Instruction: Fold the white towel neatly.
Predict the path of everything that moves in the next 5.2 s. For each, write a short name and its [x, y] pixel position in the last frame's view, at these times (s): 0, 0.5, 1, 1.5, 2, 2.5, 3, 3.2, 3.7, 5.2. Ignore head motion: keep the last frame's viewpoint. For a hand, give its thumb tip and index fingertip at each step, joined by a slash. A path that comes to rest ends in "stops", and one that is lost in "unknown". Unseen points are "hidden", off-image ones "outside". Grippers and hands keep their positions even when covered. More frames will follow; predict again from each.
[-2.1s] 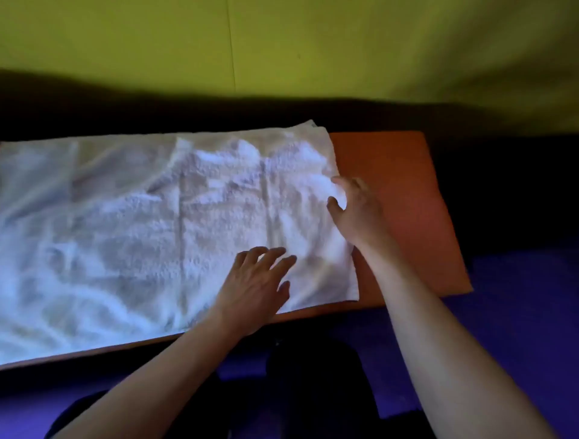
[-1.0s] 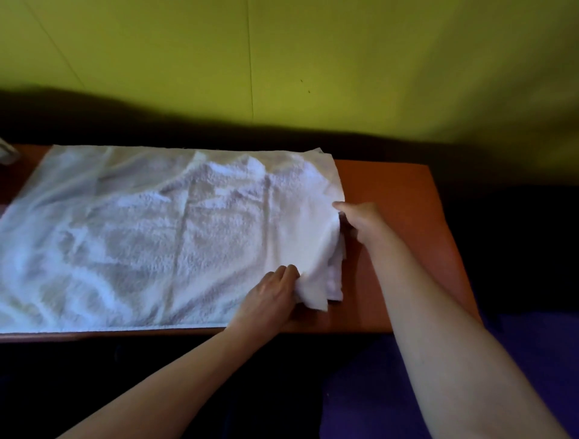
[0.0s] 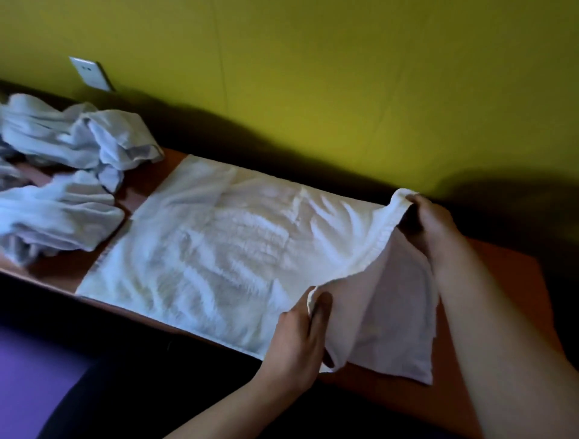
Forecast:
thick white terry towel: [271, 258] [230, 258] [212, 257] [213, 249] [199, 249] [189, 295] [198, 273] [206, 255] [219, 240] [158, 226]
left hand: [324, 293]/[330, 313] [144, 258]/[155, 269] [64, 265]/[82, 281] [87, 281]/[72, 280] [74, 280]/[76, 286] [56, 371]/[62, 347] [66, 281]/[69, 296] [94, 226]/[99, 238] [141, 197]/[133, 198] [89, 253]/[107, 255]
right hand: [408, 201]/[405, 199] [249, 143]/[245, 141] [171, 149]/[171, 154] [240, 284]/[250, 285] [254, 321]/[257, 329] [289, 371]/[288, 363] [289, 276]/[289, 277] [288, 227]/[291, 231] [280, 191]/[286, 197] [112, 256]/[114, 237]

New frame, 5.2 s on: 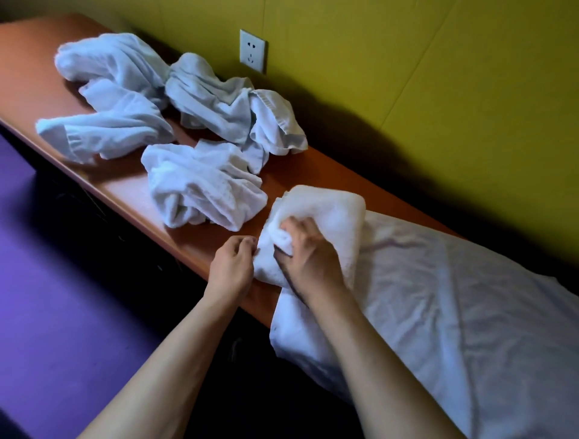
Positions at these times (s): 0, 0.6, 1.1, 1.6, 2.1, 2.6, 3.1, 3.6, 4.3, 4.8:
thick white terry towel: [321, 228] [308, 240] [306, 236] [409, 283] [577, 428] outside outside outside stops
white towel with small label: [443, 321] [443, 321] [443, 321] [443, 321] [443, 321] [443, 321] [452, 337] [454, 341] [434, 324] [436, 317]
left hand: [251, 237]/[260, 243] [263, 254]/[253, 251] [290, 269]/[281, 273] [408, 321]/[389, 305] outside outside [519, 424]/[498, 369] [521, 403]/[497, 353] [383, 282]/[374, 245] [417, 288]/[411, 262]
right hand: [276, 247]/[282, 227] [349, 249]/[358, 247] [337, 245]/[343, 239] [491, 311]/[488, 300] outside outside outside outside [522, 358]/[544, 334] [566, 354]/[570, 339]

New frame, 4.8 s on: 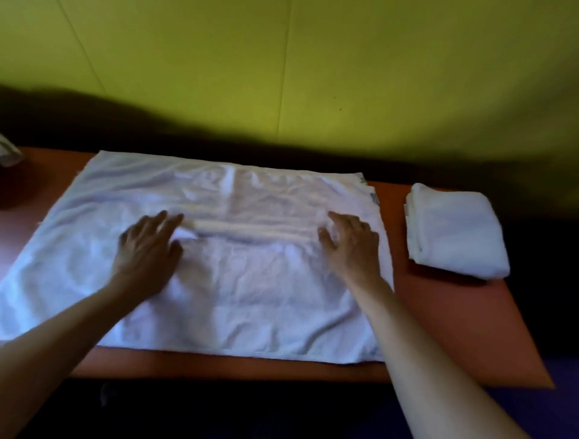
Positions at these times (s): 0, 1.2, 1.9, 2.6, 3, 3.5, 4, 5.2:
white towel with small label: [222, 258] [223, 272] [178, 272] [125, 272] [139, 261] [117, 286] [94, 309] [153, 237]
left hand: [178, 244]/[175, 220] [390, 355]/[383, 343] [133, 313]/[140, 314] outside [2, 314]/outside outside outside [75, 233]/[81, 221]
right hand: [322, 229]/[330, 214] [404, 224]/[401, 227] [263, 137]/[263, 141] [106, 145]/[100, 149] [196, 287]/[206, 295] [222, 366]/[225, 372] [247, 358]/[240, 353] [233, 205]/[242, 203]

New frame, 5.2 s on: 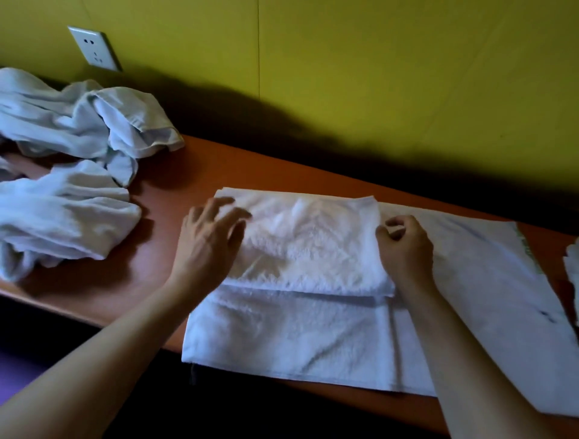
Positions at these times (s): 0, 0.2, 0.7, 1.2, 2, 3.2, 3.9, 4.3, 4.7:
thick white terry towel: [573, 276] [573, 276] [573, 276] [573, 276] [573, 276] [573, 276] [573, 276] outside outside
white towel with small label: [303, 243] [299, 243] [279, 239] [231, 222] [219, 227] outside outside outside outside
left hand: [240, 226]/[244, 215] [235, 265]/[243, 256] [226, 279]/[231, 254] [177, 248]/[189, 248] [193, 262]/[196, 248] [498, 384]/[523, 349] outside [571, 324]/outside outside
right hand: [382, 225]/[390, 224] [380, 258]/[392, 271] [347, 226]/[353, 246] [187, 237]/[205, 237] [249, 220]/[255, 221] outside outside outside outside

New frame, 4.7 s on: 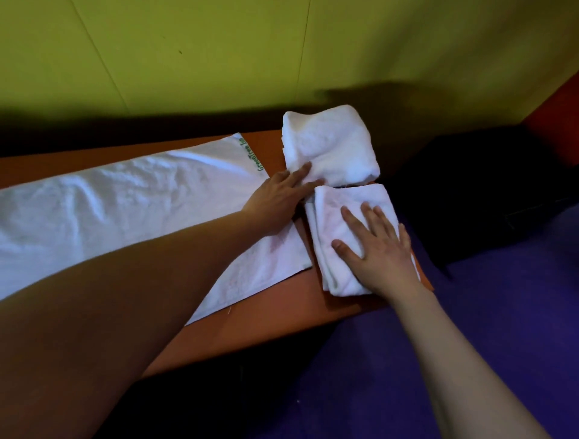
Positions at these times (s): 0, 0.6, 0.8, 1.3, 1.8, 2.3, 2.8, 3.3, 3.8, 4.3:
white towel with small label: [357, 238] [293, 254] stops
white towel with green lettering: [122, 222] [70, 272] [54, 276] [63, 276] [67, 282] [64, 295] outside outside outside outside
left hand: [297, 202]/[321, 175] [92, 293]/[70, 258] [82, 285]/[62, 246] [175, 300]/[175, 267] [267, 328]/[271, 312] [250, 294]/[241, 301] outside outside outside outside
right hand: [340, 241]/[348, 204] [235, 255]/[246, 221] [234, 272]/[246, 236] [241, 197]/[255, 183] [250, 182]/[260, 186] [255, 143]/[272, 148] [37, 115]/[50, 117] outside outside/[4, 259] [99, 365]/[121, 360]

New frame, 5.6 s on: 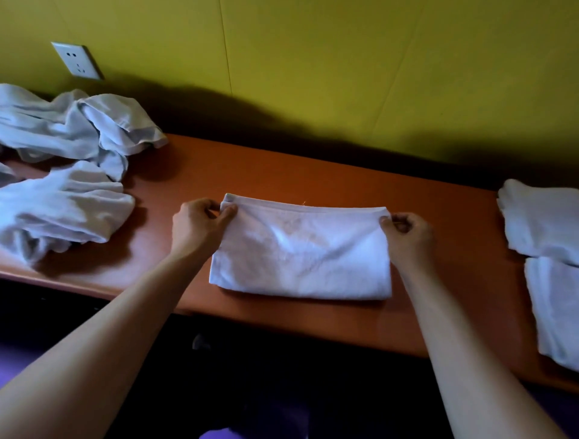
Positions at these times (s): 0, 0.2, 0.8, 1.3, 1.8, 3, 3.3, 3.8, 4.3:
white towel with green lettering: [303, 251] [302, 256] [301, 255] [251, 241] [247, 251] [460, 315] outside outside outside
left hand: [231, 204]/[226, 214] [233, 213]/[223, 211] [247, 280]/[248, 259] [211, 245]/[218, 245] [217, 258]/[214, 251] [423, 310]/[409, 293] [578, 325]/[544, 265] outside/[577, 308] [552, 334]/[541, 309]
right hand: [383, 217]/[387, 220] [376, 224]/[386, 226] [364, 269]/[367, 275] [249, 239]/[256, 246] [282, 249]/[294, 236] [474, 312]/[483, 300] outside outside outside

